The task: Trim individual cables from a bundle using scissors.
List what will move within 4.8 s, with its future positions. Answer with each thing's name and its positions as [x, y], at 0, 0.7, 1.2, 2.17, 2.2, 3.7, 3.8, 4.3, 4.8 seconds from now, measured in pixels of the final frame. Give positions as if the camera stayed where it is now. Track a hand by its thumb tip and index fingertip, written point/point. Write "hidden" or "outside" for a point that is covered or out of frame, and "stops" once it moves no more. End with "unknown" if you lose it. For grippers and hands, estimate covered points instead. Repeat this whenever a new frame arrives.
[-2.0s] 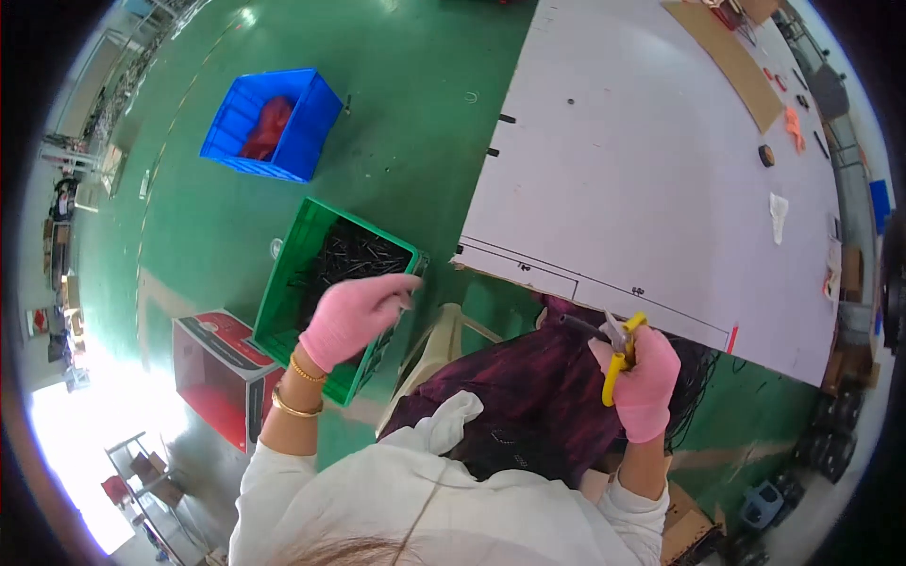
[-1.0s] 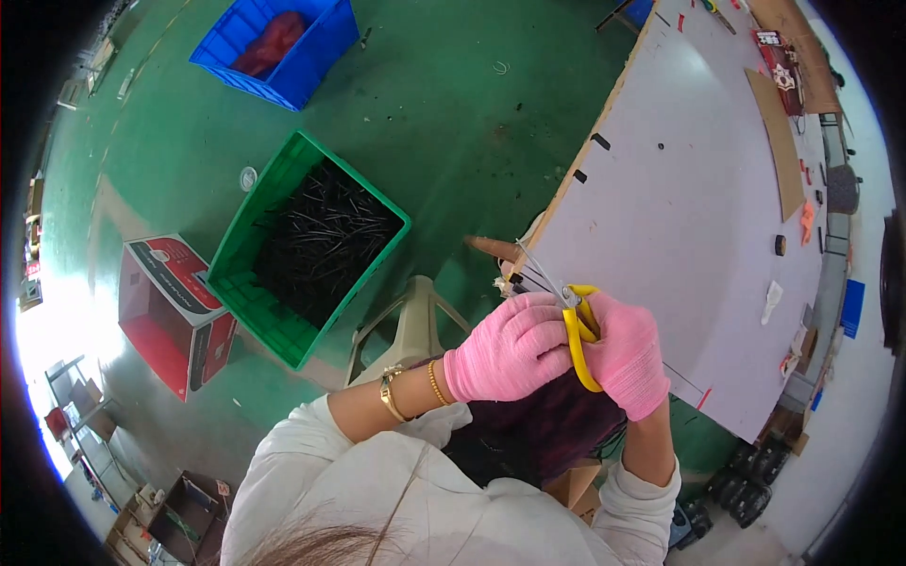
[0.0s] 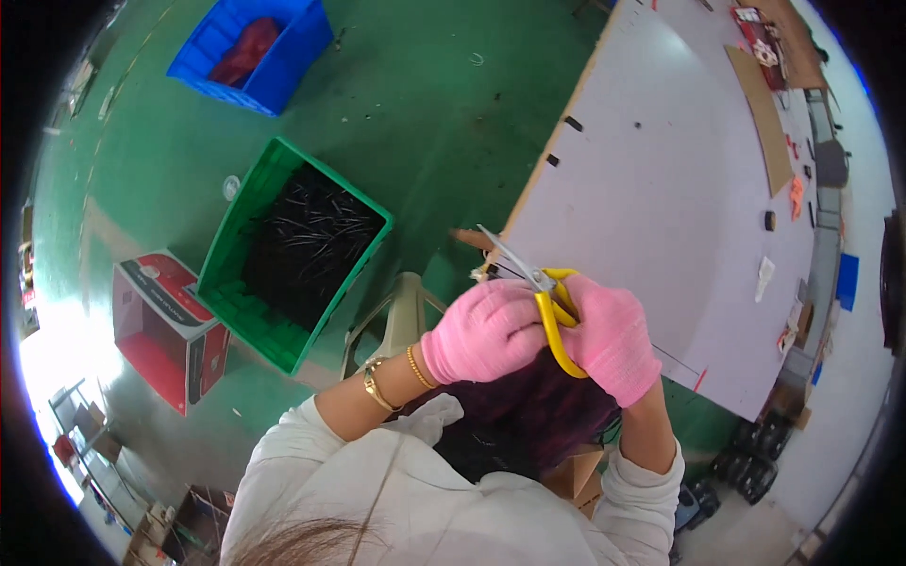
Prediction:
yellow-handled scissors: [546, 289] [607, 308] [596, 299] [585, 297] [587, 298] [521, 399] [524, 403] [528, 412] [612, 400]
long black cable: [498, 275] [564, 317] [578, 323] [573, 323] [574, 323] [609, 379] [607, 378] [629, 395] [582, 374]
left hand: [534, 336]/[544, 329] [515, 316]/[553, 312] [555, 328]/[580, 315] [556, 325]/[576, 312] [557, 324]/[576, 311] [557, 363]/[568, 356] [552, 363]/[568, 353] [570, 386]/[597, 386] [460, 336]/[496, 323]
right hand: [549, 314]/[567, 295] [597, 330]/[620, 331] [600, 323]/[614, 323] [591, 325]/[604, 318] [592, 326]/[604, 317] [494, 402]/[503, 407] [498, 407]/[508, 410] [510, 419]/[508, 423] [588, 390]/[607, 390]

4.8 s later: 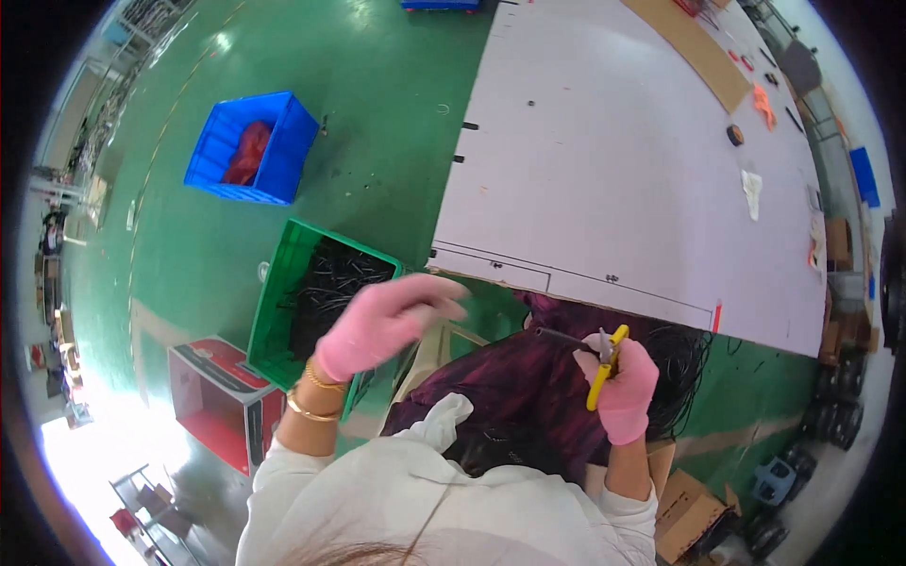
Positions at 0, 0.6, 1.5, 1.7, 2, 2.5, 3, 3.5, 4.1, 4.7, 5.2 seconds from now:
yellow-handled scissors: [607, 357] [514, 267] [521, 266] [573, 270] [573, 268] [563, 261] [555, 261] [552, 261] [557, 376] [525, 376] [528, 375]
long black cable: [566, 338] [459, 264] [457, 261] [527, 285] [527, 284] [532, 284] [536, 286] [530, 284] [578, 306] [583, 321] [582, 323]
left hand: [424, 315]/[453, 300] [505, 318]/[511, 304] [499, 305]/[506, 292] [489, 302]/[501, 292] [483, 297]/[497, 290] [494, 290]/[509, 279] [526, 292]/[536, 276] [524, 290]/[531, 275] [519, 294]/[522, 287] [529, 314]/[530, 310] [525, 318]/[528, 312]
right hand: [579, 353]/[596, 347] [513, 288]/[529, 274] [521, 287]/[544, 274] [558, 293]/[580, 288] [568, 288]/[591, 288] [554, 285]/[594, 282] [556, 284]/[586, 281] [553, 285]/[580, 279] [536, 381]/[549, 387] [498, 383]/[509, 388] [500, 378]/[513, 378]

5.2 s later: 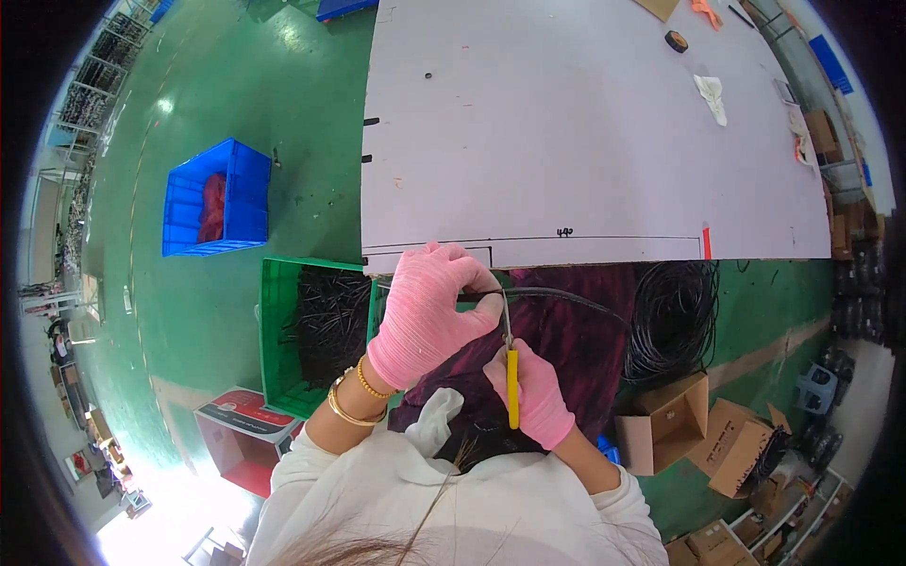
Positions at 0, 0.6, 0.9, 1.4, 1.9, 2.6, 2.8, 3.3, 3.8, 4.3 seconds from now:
yellow-handled scissors: [511, 355] [520, 368] [611, 342] [534, 285] [457, 250] [466, 252] [464, 254] [550, 239] [514, 238] [503, 240]
long black cable: [545, 291] [575, 304] [562, 310] [485, 277] [402, 262] [413, 265] [411, 261] [501, 265] [492, 265] [493, 267]
left hand: [481, 301]/[481, 294] [486, 314]/[532, 304] [484, 323]/[527, 314] [363, 323]/[368, 301] [459, 301]/[453, 292] [465, 305]/[462, 289] [464, 300]/[461, 288] [459, 286]/[466, 266] [458, 280]/[464, 263] [482, 275]/[481, 258]
right hand: [481, 366]/[498, 362] [498, 386]/[509, 385] [568, 339]/[590, 319] [511, 294]/[541, 281] [458, 272]/[468, 251] [465, 277]/[480, 254] [464, 279]/[478, 254] [539, 263]/[562, 256] [525, 259]/[549, 247] [520, 260]/[546, 251]

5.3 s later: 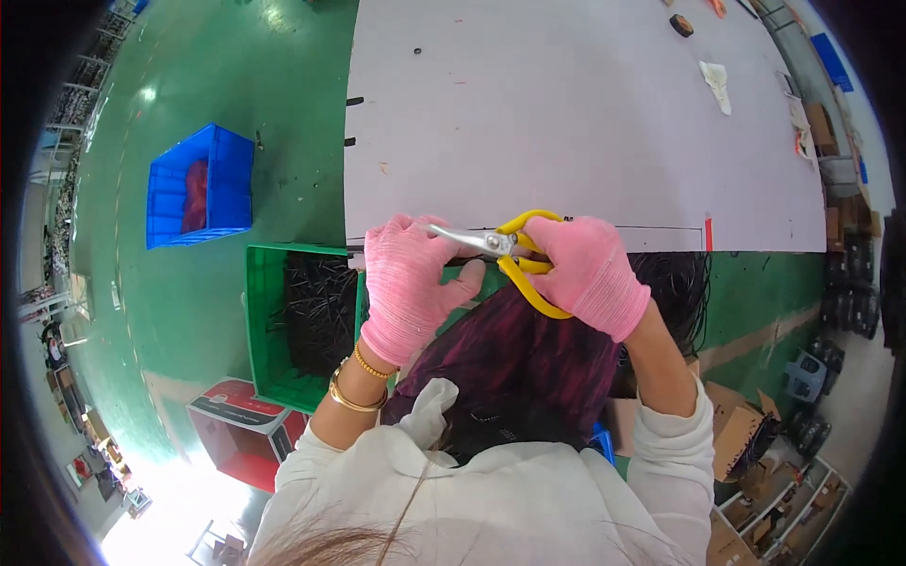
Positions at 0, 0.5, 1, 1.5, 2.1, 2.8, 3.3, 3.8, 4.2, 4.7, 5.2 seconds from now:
yellow-handled scissors: [507, 248] [520, 347] [509, 347] [508, 354] [588, 324] [576, 366] [852, 441] hidden hidden hidden [675, 438]
long black cable: [470, 260] [541, 279] [543, 288] [571, 295] [545, 311] [483, 332] hidden hidden [716, 491] outside [604, 461]
left hand: [470, 265]/[467, 255] [477, 284]/[477, 276] [479, 295]/[479, 290] [483, 309]/[526, 293] [447, 334]/[494, 315] [478, 398]/[520, 376] unknown
right hand: [519, 259]/[539, 247] [488, 363]/[506, 358] [478, 362]/[499, 360] [479, 368]/[496, 367] [573, 320]/[583, 312] [548, 369]/[577, 369] [861, 434]/[857, 431] unknown

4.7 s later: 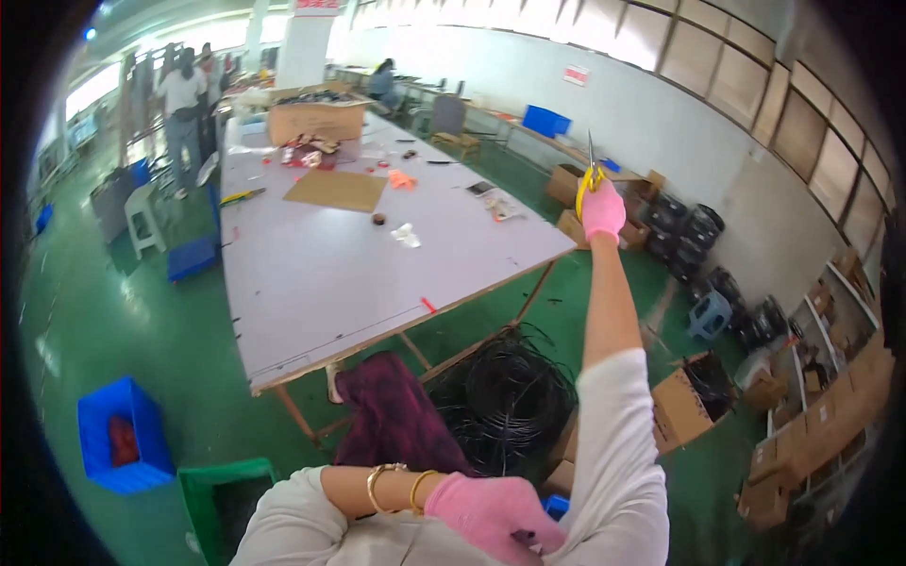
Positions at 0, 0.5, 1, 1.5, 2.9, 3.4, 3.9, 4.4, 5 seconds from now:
yellow-handled scissors: [590, 174] [422, 352] [378, 341] [333, 353] [331, 356] [328, 358] [327, 355] [327, 354] [318, 357]
long black cable: [527, 539] [376, 368] [333, 353] [284, 372] [284, 393] [281, 395] [315, 368] stops
left hand: [534, 555]/[541, 544] [356, 342]/[377, 350] [284, 355]/[299, 356] [317, 376]/[316, 360] [317, 380]/[311, 374] [316, 381]/[312, 374] [309, 378]/[306, 369] [305, 379]/[303, 368] [314, 375]/[311, 363]
right hand: [580, 183]/[594, 193] [398, 380]/[392, 379] [368, 356]/[373, 347] [330, 363]/[338, 351] [331, 371]/[334, 354] [329, 369]/[332, 354] [327, 365]/[333, 351] stops

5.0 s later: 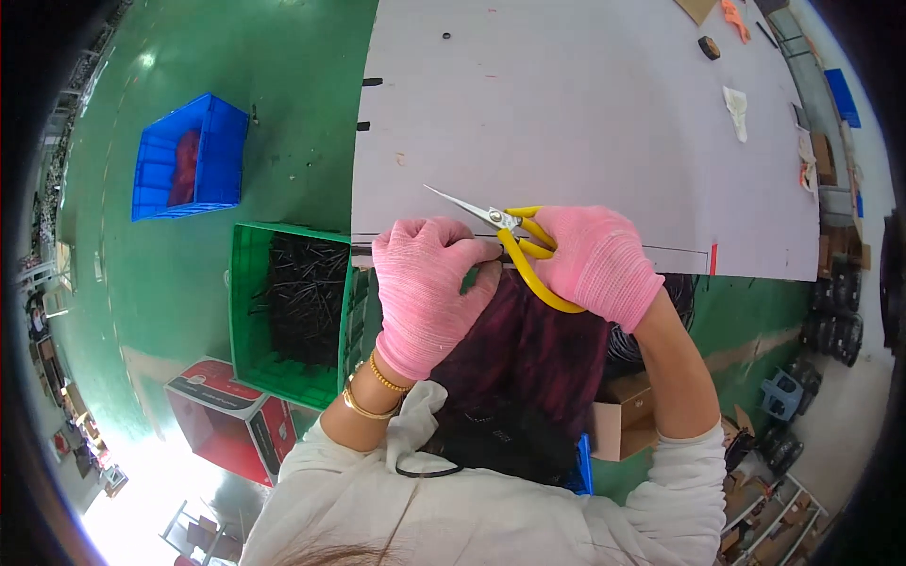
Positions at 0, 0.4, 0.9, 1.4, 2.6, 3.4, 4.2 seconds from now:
yellow-handled scissors: [508, 225] [504, 225] [610, 281] [509, 346] [505, 362] [582, 313] [456, 235]
long black cable: [503, 258] [499, 259] [526, 264] [551, 288] [581, 306] [535, 298] [392, 248]
left hand: [485, 267]/[492, 248] [486, 267]/[488, 250] [476, 268]/[474, 254] [481, 290]/[481, 283] [491, 322]/[539, 309] [307, 301]/[328, 271] [456, 290]/[456, 274]
right hand: [531, 254]/[550, 240] [526, 254]/[546, 238] [570, 280]/[575, 284] [486, 356]/[494, 358] [481, 376]/[486, 380] [549, 317]/[569, 308] [460, 261]/[475, 236]

